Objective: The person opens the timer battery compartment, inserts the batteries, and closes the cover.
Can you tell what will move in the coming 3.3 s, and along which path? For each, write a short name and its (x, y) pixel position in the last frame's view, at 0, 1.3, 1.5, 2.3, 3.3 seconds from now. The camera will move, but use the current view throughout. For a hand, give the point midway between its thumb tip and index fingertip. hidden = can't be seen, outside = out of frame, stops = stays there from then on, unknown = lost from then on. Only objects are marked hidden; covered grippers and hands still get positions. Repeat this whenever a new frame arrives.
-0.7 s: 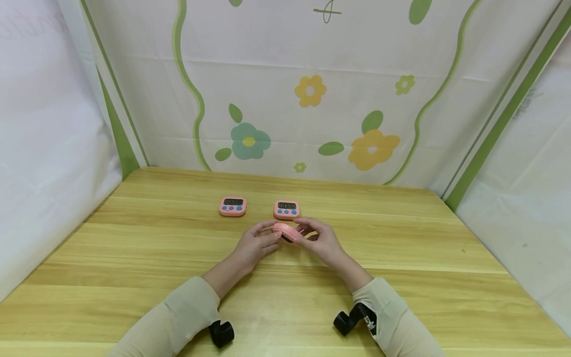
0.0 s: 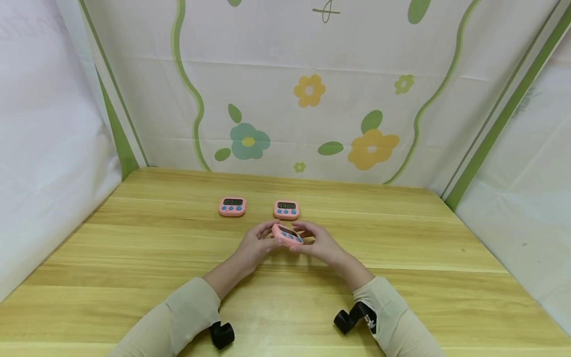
pink digital timer: (287, 236) (293, 238) (300, 235) (339, 215) (348, 214)
right hand: (291, 237) (293, 241) (300, 237) (340, 217) (350, 214)

